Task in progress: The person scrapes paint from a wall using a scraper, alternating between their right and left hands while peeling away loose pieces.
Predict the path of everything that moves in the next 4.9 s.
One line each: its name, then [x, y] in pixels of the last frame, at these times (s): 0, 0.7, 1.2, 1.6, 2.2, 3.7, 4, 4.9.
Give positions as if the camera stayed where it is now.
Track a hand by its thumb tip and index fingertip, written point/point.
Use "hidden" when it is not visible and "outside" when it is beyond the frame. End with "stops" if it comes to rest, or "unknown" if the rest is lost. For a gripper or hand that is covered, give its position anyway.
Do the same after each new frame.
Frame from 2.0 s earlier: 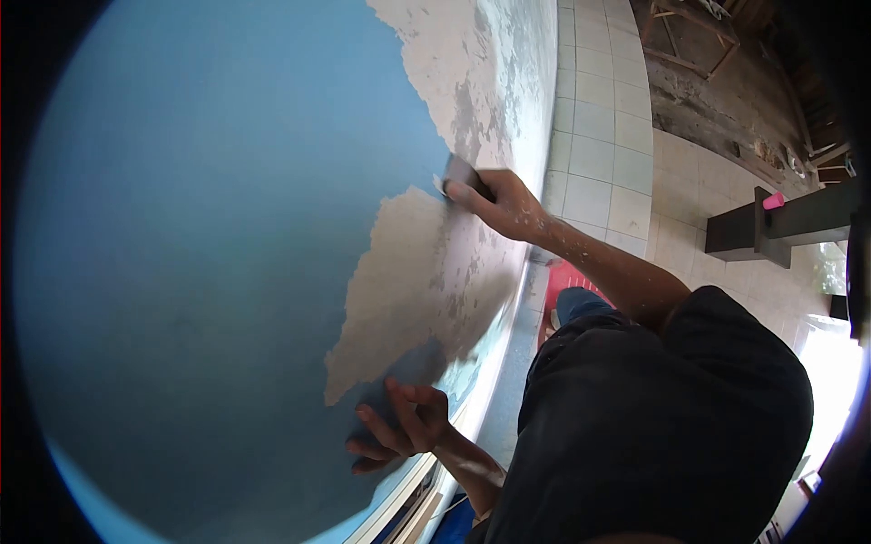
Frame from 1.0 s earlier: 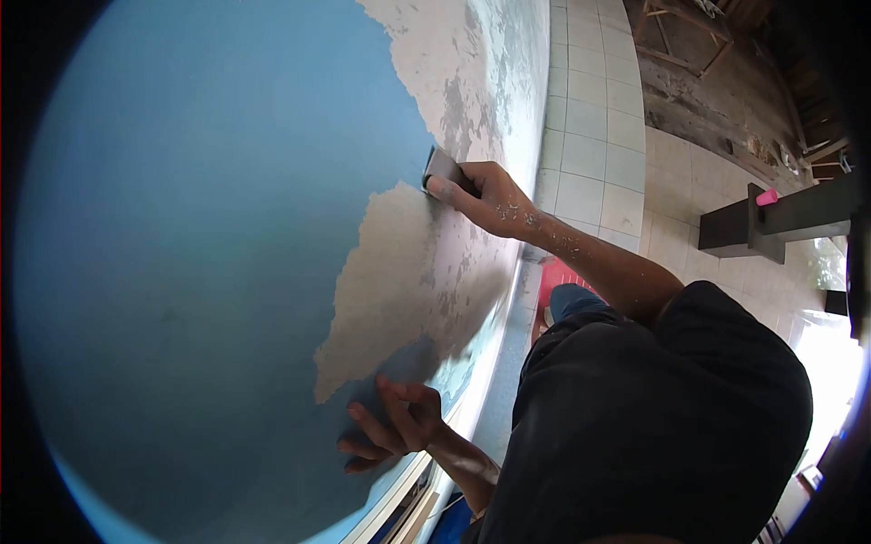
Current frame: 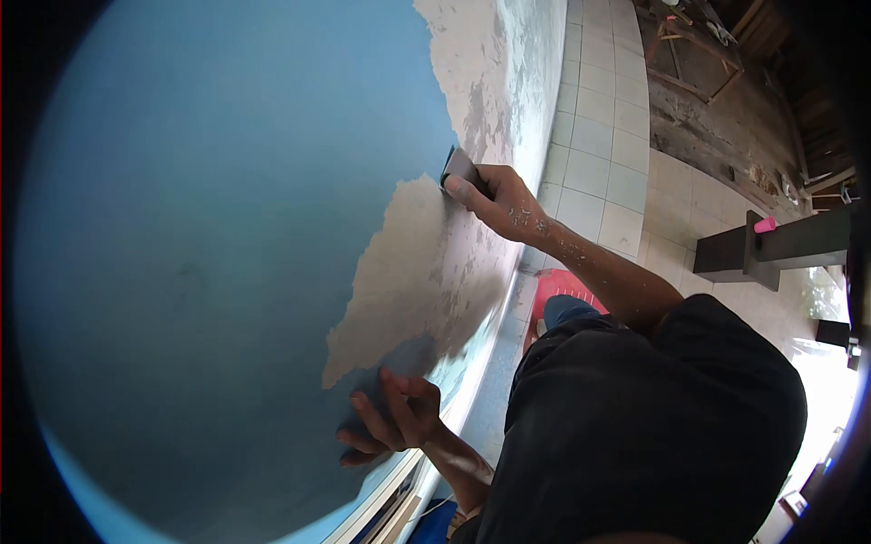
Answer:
right hand: [452, 187]/[472, 209] [452, 188]/[472, 212] [454, 187]/[479, 212] [450, 176]/[476, 201] [454, 186]/[481, 212] [448, 179]/[474, 213] [446, 175]/[469, 205] [440, 172]/[466, 203]

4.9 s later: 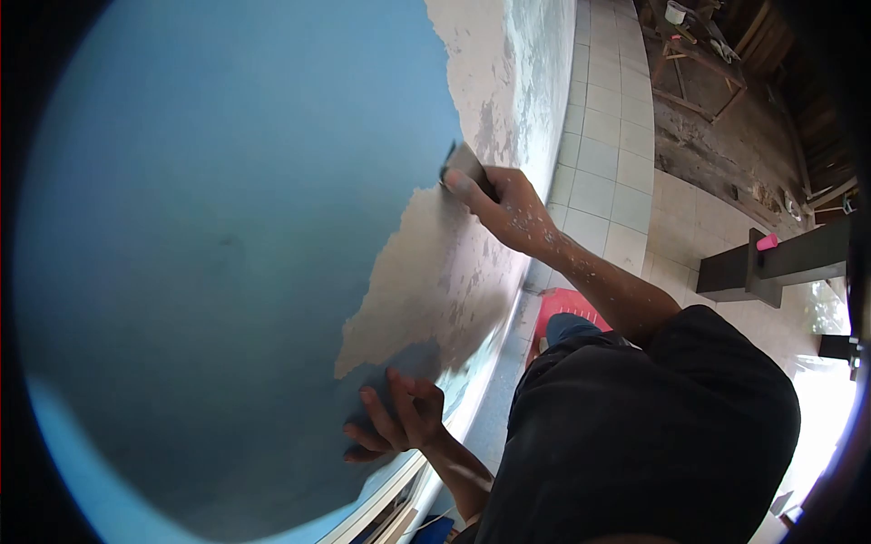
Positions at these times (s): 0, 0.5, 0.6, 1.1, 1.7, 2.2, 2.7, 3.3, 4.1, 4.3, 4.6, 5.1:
metal paint scraper: [471, 170] [613, 297] [636, 311] [596, 287] [518, 297] [523, 285] [523, 277] [529, 223] [494, 197] [491, 192] [482, 184] [492, 192]
left hand: [398, 381]/[387, 372] [402, 382]/[392, 371] [411, 377]/[396, 366] [579, 302]/[556, 272] [624, 288]/[624, 265] [631, 286]/[627, 263] [640, 285]/[642, 264] [414, 381]/[406, 368] [394, 409]/[372, 399] [391, 412]/[372, 401] [389, 409]/[370, 400] [392, 369]/[382, 369]
right hand: [452, 183]/[475, 214] [608, 304]/[604, 288] [638, 327]/[638, 317] [611, 300]/[604, 288] [528, 306]/[519, 293] [536, 291]/[526, 284] [539, 283]/[539, 280] [531, 228]/[538, 250] [484, 203]/[496, 222] [483, 199]/[496, 223] stops

